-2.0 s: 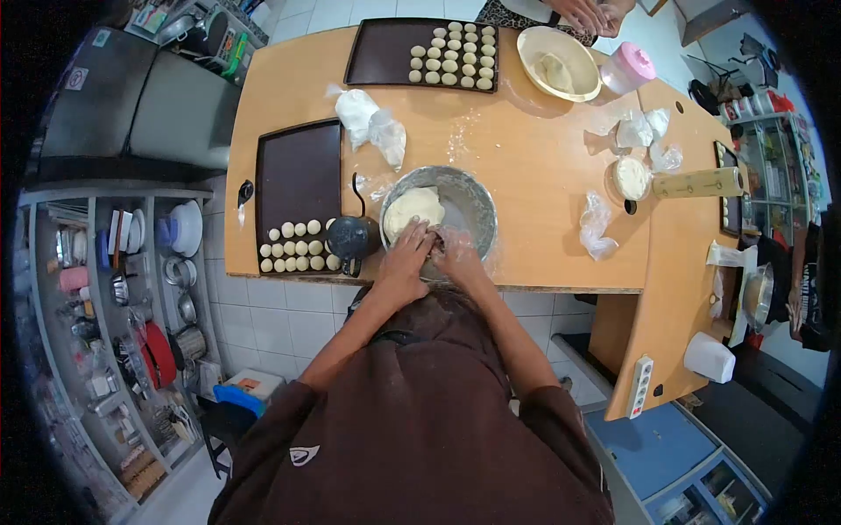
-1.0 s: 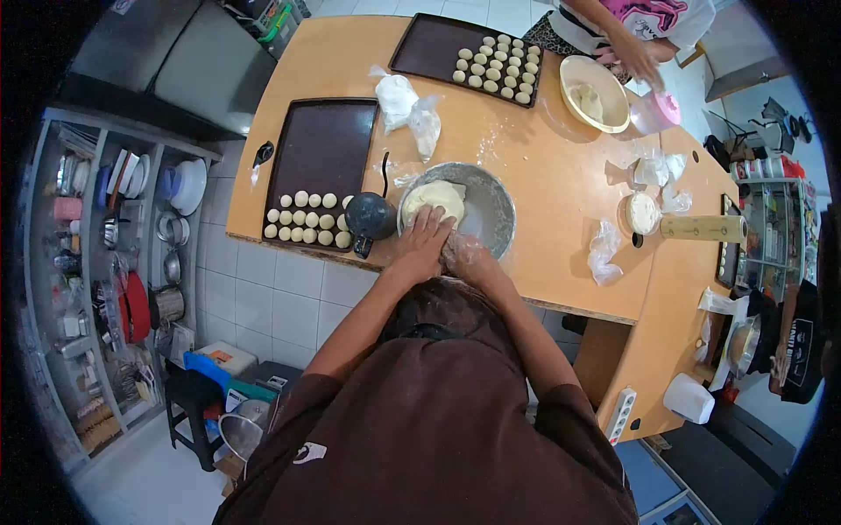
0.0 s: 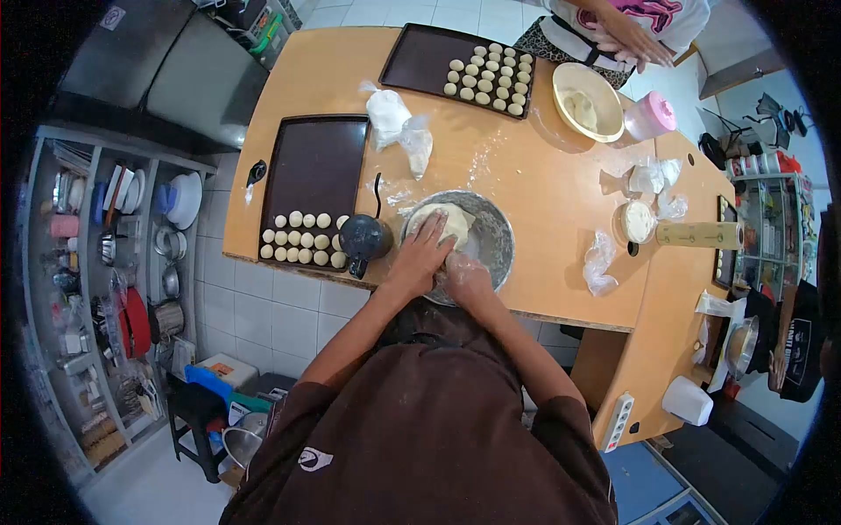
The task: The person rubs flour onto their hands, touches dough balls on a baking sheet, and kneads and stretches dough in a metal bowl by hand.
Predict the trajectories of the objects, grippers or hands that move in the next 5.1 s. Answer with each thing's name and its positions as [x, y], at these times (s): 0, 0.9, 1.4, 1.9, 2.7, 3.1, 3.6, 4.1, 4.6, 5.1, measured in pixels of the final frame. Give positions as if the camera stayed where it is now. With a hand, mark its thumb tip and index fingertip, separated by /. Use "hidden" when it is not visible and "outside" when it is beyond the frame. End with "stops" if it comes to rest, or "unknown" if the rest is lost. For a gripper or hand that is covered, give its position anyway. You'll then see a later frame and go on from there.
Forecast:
metal mixing bowl: [457, 247] [451, 236] [445, 232] [452, 235] [463, 248] [454, 258] stops
small dough ball: hidden [401, 313] [505, 282] [521, 280] [486, 270] [448, 297] hidden hidden hidden hidden
left hand: [428, 269]/[454, 238] [432, 256]/[456, 228] [430, 266]/[447, 226] [434, 264]/[453, 231] [463, 299]/[463, 284] [433, 314]/[423, 293] [450, 238]/[492, 248] [478, 260]/[508, 263] [466, 248]/[505, 246] [452, 238]/[492, 231]
right hand: [440, 275]/[451, 258] [411, 321]/[402, 305] [509, 269]/[499, 269] [532, 278]/[515, 285] [485, 277]/[489, 264] [447, 304]/[447, 288] [436, 298]/[449, 267] [473, 274]/[484, 209] [468, 274]/[486, 210] [423, 304]/[424, 252]

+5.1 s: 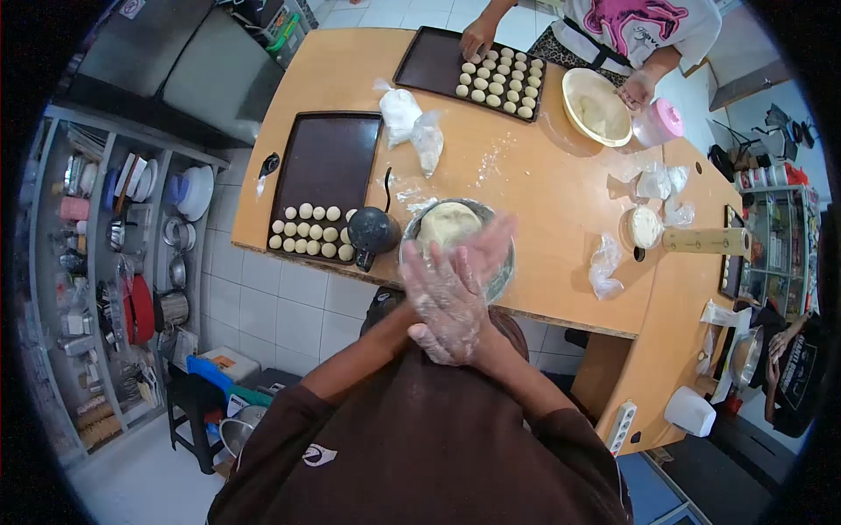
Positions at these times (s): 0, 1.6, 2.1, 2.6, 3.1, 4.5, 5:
left hand: [458, 226]/[497, 223] [451, 217]/[489, 208] [476, 236]/[519, 240] [453, 221]/[491, 214] [468, 221]/[506, 212] [458, 214]/[496, 209] [454, 223]/[502, 226]
right hand: [427, 291]/[430, 240] [426, 292]/[411, 246] [426, 283]/[427, 223] [446, 268]/[446, 221] [418, 307]/[406, 260] [437, 267]/[431, 228] [423, 270]/[435, 228]

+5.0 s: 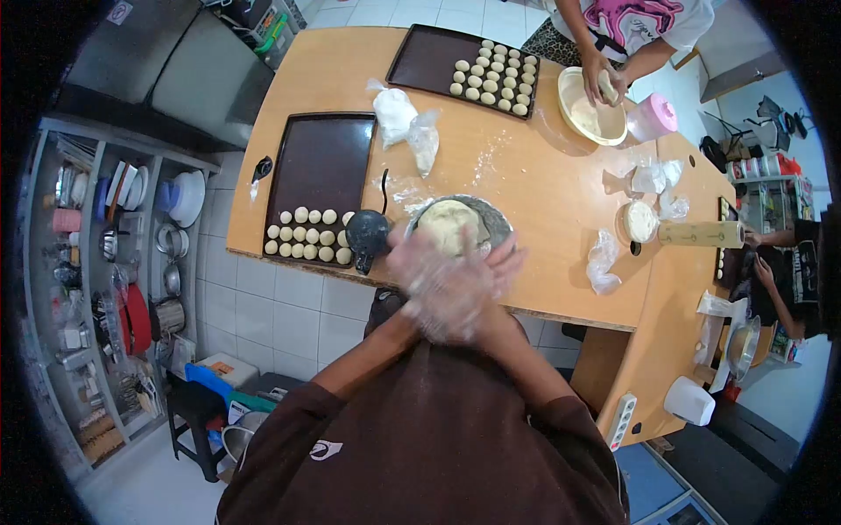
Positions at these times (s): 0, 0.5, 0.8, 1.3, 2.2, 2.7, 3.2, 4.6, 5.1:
left hand: [456, 226]/[503, 227] [435, 212]/[490, 209] [454, 231]/[494, 220] [463, 225]/[506, 214] [459, 224]/[489, 207] [436, 235]/[473, 225] [385, 225]/[432, 213] [267, 216]/[264, 206] [264, 217]/[266, 208]
right hand: [426, 274]/[436, 231] [434, 278]/[438, 222] [432, 274]/[433, 225] [428, 305]/[425, 257] [417, 296]/[417, 252] [426, 272]/[425, 222] [380, 293]/[375, 247] [328, 266]/[330, 244] [315, 244]/[320, 228]

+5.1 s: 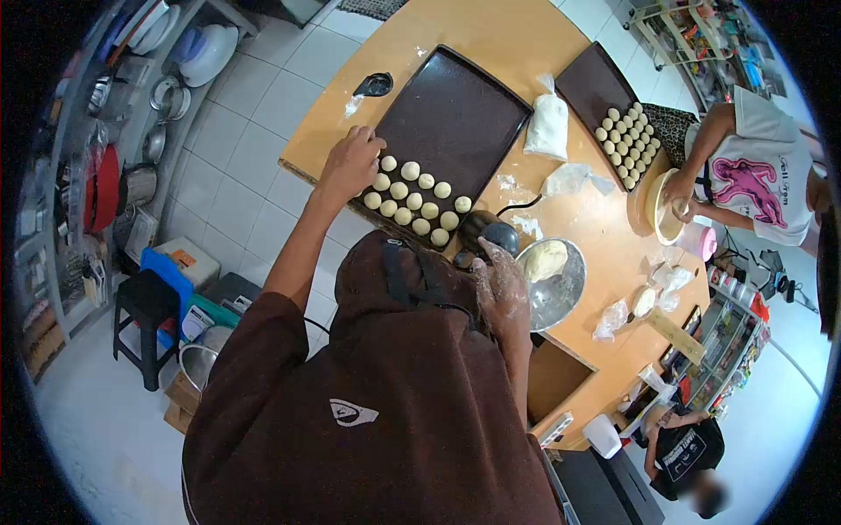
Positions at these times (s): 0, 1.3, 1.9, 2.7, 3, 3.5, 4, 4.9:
metal mixing bowl: [545, 283] [545, 283] [545, 283] [545, 283] [547, 286] [558, 296] [547, 287] [555, 296]
large lump of dough: [545, 260] [545, 260] [545, 260] [542, 262] [542, 260] [547, 262] [534, 252] [512, 238]
left hand: [373, 158]/[380, 148] [375, 159]/[377, 147] [385, 157]/[386, 141] [384, 175]/[383, 168] [458, 236]/[456, 227] [540, 309]/[556, 292] [517, 319]/[545, 282] [512, 307]/[526, 268]
right hand: [481, 262]/[488, 243] [492, 266]/[500, 248] [499, 269]/[505, 252] [531, 296]/[552, 282] [531, 300]/[549, 290] [542, 301]/[568, 284] [517, 293]/[549, 263] [496, 280]/[504, 269]

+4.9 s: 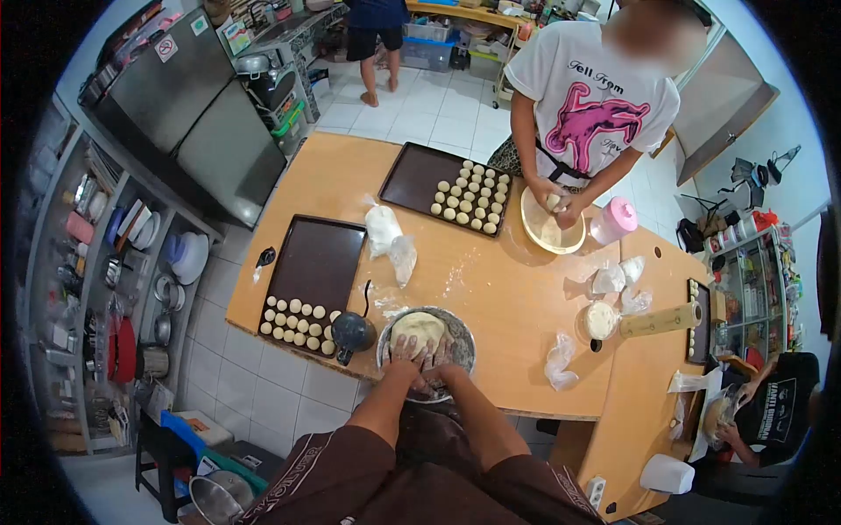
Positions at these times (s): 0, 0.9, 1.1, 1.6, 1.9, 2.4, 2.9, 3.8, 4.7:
left hand: [421, 389]/[424, 352] [406, 372]/[416, 349] [418, 376]/[423, 351] [416, 380]/[425, 348] [421, 382]/[426, 347] [418, 387]/[426, 347] [414, 386]/[423, 357] [406, 379]/[415, 344] [405, 353]/[411, 346]
right hand: [415, 377]/[430, 367] [428, 364]/[436, 344] [431, 365]/[438, 347] [426, 367]/[438, 361] [419, 374]/[435, 360] [415, 376]/[431, 352] [414, 378]/[431, 335] [418, 362]/[424, 337] [419, 358]/[422, 337]

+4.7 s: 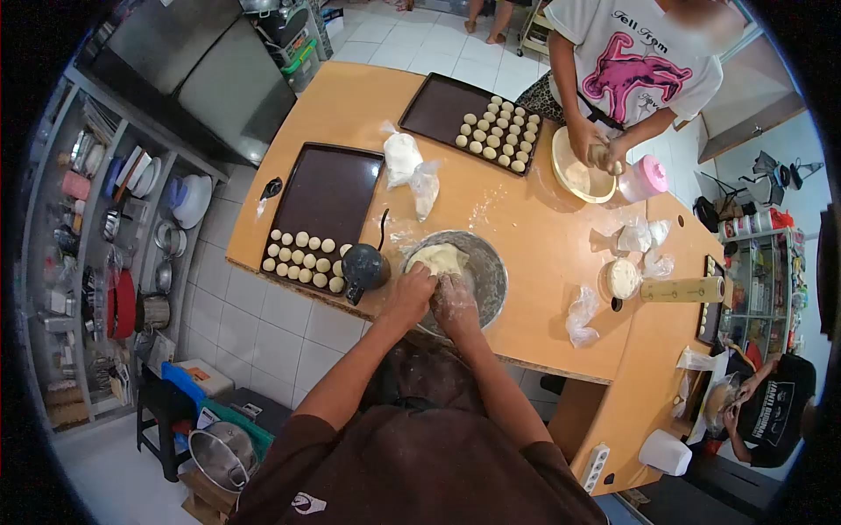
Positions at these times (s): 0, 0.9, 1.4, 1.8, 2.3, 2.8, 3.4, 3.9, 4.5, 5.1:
left hand: [423, 293]/[431, 285] [425, 294]/[437, 277] [428, 286]/[433, 277] [430, 293]/[435, 280] [427, 286]/[433, 270] [415, 292]/[429, 274] [420, 293]/[440, 270] stops

